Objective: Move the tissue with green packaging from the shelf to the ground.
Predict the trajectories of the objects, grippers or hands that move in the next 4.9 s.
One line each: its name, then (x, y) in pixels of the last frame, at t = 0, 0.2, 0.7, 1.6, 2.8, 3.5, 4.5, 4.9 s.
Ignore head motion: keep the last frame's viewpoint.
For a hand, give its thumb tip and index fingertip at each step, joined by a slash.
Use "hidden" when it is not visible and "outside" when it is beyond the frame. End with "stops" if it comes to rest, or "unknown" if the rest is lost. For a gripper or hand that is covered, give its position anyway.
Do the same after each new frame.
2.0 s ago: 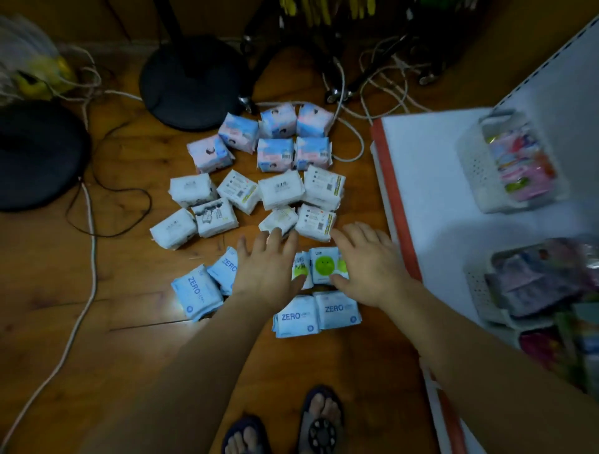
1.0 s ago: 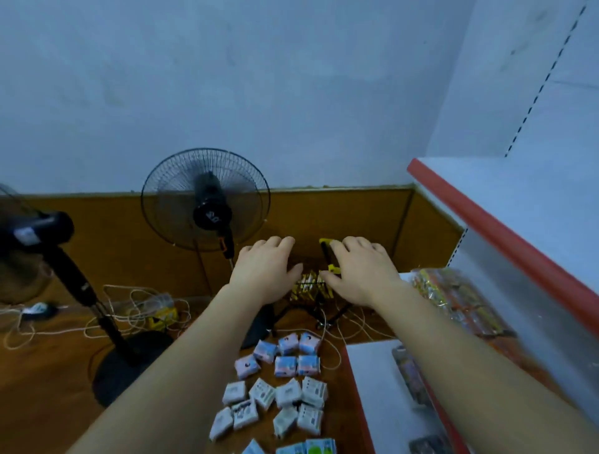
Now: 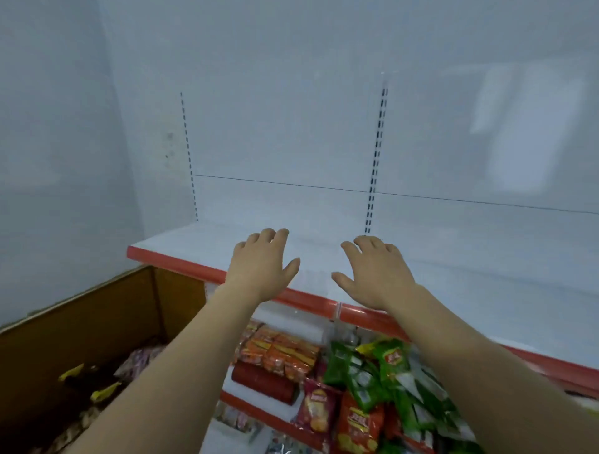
left hand: (297, 254)/(284, 228) (402, 260)/(387, 228) outside outside outside outside outside outside
right hand: (333, 269)/(345, 242) (446, 279)/(459, 248) outside unknown

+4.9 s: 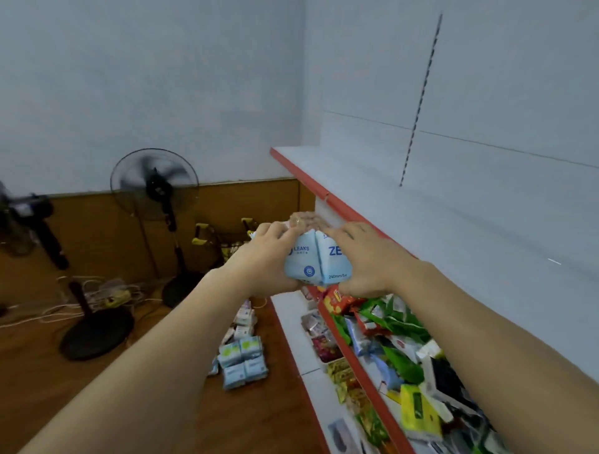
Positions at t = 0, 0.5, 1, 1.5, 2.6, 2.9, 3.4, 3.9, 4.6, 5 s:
light blue ZERO tissue pack: (296, 256) (206, 247) (212, 255) (222, 300) (233, 355) (228, 336) (228, 336) (228, 336) hidden hidden
light blue ZERO tissue pack: (339, 256) (235, 246) (232, 258) (239, 301) (250, 356) (248, 341) (248, 341) (248, 341) hidden hidden
left hand: (307, 280)/(305, 223) (221, 263)/(213, 232) (223, 269)/(216, 251) (229, 313)/(226, 298) (242, 364)/(239, 352) (234, 339)/(229, 330) (219, 265)/(214, 261) (216, 194)/(209, 187) (266, 140)/(266, 129) (338, 149)/(344, 133)
right hand: (333, 286)/(324, 224) (237, 262)/(226, 229) (235, 270)/(226, 247) (240, 312)/(233, 294) (250, 363)/(246, 348) (240, 336)/(241, 325) (224, 263)/(228, 258) (222, 202)/(226, 193) (274, 151)/(286, 139) (347, 159)/(371, 144)

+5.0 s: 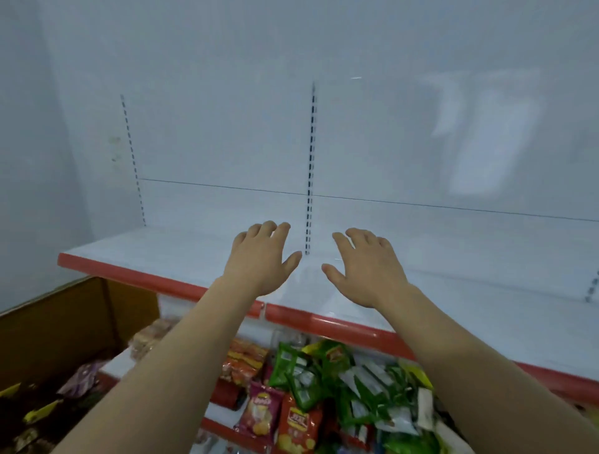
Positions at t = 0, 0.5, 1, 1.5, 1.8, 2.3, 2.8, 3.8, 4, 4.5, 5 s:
left hand: (299, 249)/(286, 223) outside outside outside outside outside outside outside outside outside outside
right hand: (325, 261)/(337, 231) outside unknown

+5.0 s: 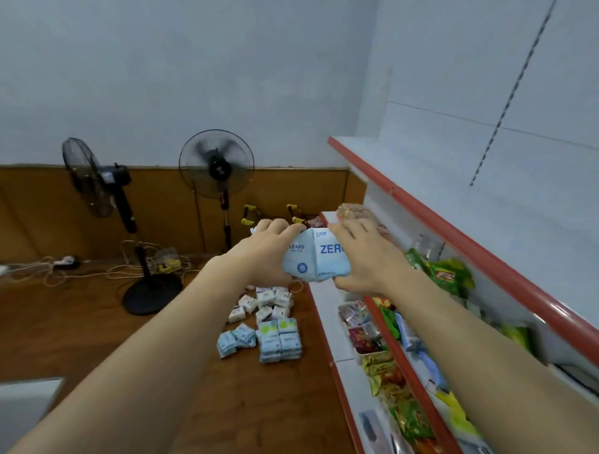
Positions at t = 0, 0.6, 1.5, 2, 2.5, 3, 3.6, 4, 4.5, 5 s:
light blue ZERO tissue pack: (293, 254) (238, 226) (225, 287) (229, 328) (229, 330) (226, 305) (226, 305) hidden hidden hidden
light blue ZERO tissue pack: (335, 253) (262, 224) (238, 285) (244, 326) (244, 326) (243, 309) (243, 309) hidden hidden hidden
left hand: (299, 277)/(306, 221) (245, 241)/(241, 211) (227, 292)/(227, 278) (233, 333)/(231, 319) (235, 335)/(231, 321) (231, 277)/(227, 271) (236, 195)/(231, 187) (246, 155)/(242, 145) (296, 135)/(298, 122) (397, 159)/(415, 138)
right hand: (330, 275)/(331, 221) (261, 238)/(257, 208) (238, 292)/(237, 277) (244, 334)/(243, 320) (242, 334)/(243, 319) (237, 278)/(240, 270) (238, 196)/(244, 188) (249, 162)/(256, 152) (300, 143)/(316, 132) (406, 173)/(448, 154)

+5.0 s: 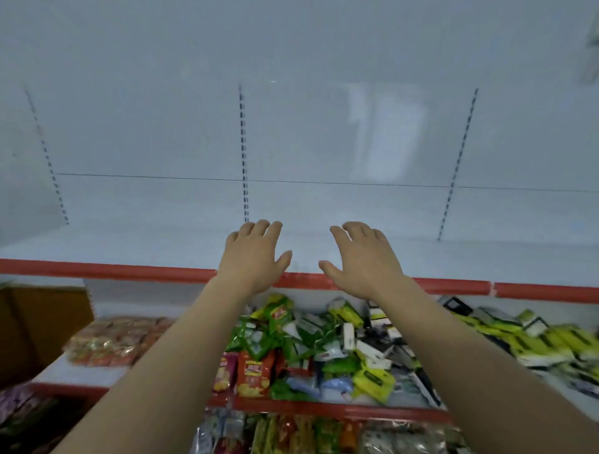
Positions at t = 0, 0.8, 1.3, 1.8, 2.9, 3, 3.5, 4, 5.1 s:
light blue ZERO tissue pack: hidden outside outside outside outside outside outside (595, 253) outside
light blue ZERO tissue pack: hidden outside outside outside outside outside outside (590, 245) outside
left hand: (290, 248)/(278, 219) outside outside outside outside outside outside/(598, 229) (597, 268)/(579, 228) outside
right hand: (321, 258)/(333, 224) outside outside outside outside outside outside outside/(584, 225) outside

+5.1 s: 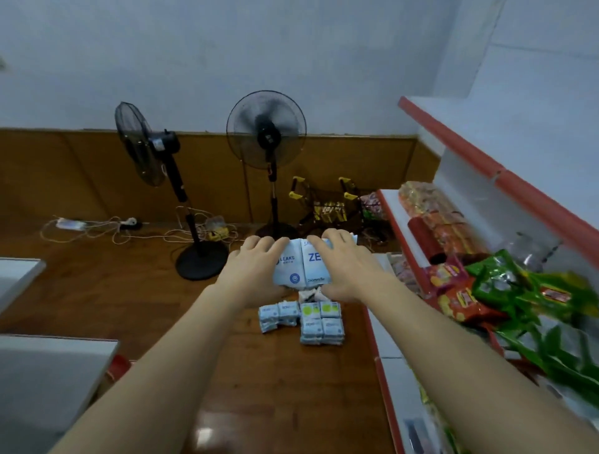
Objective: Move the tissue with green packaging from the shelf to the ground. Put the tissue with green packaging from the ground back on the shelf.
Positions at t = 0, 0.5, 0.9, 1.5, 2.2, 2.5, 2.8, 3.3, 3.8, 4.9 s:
light blue ZERO tissue pack: (285, 263) (263, 253) (270, 281) (272, 329) (271, 336) stops
light blue ZERO tissue pack: (322, 261) (284, 248) (289, 276) (290, 323) stops
tissue pack with green circle design: (310, 311) (310, 311) (310, 311) (310, 311) (310, 311) (310, 311) (310, 311) (310, 311) (311, 309) (329, 196)
tissue pack with green circle design: (329, 309) (329, 309) (329, 309) (329, 309) (329, 309) (329, 309) (329, 309) (329, 309) (328, 308) (350, 197)
left hand: (295, 283)/(289, 232) (265, 258)/(263, 232) (274, 281)/(273, 264) (276, 328)/(276, 314) (279, 338)/(277, 325) (287, 315)/(285, 305) (301, 302)/(300, 294) (312, 310)/(314, 301) (310, 317)/(314, 302) (332, 205)/(334, 184)
right hand: (321, 284)/(312, 232) (283, 260)/(278, 233) (288, 283)/(284, 264) (289, 332)/(285, 316) (291, 335)/(290, 324) (296, 316)/(298, 305) (315, 308)/(319, 297) (330, 309)/(331, 295) (328, 316)/(327, 301) (349, 207)/(348, 187)

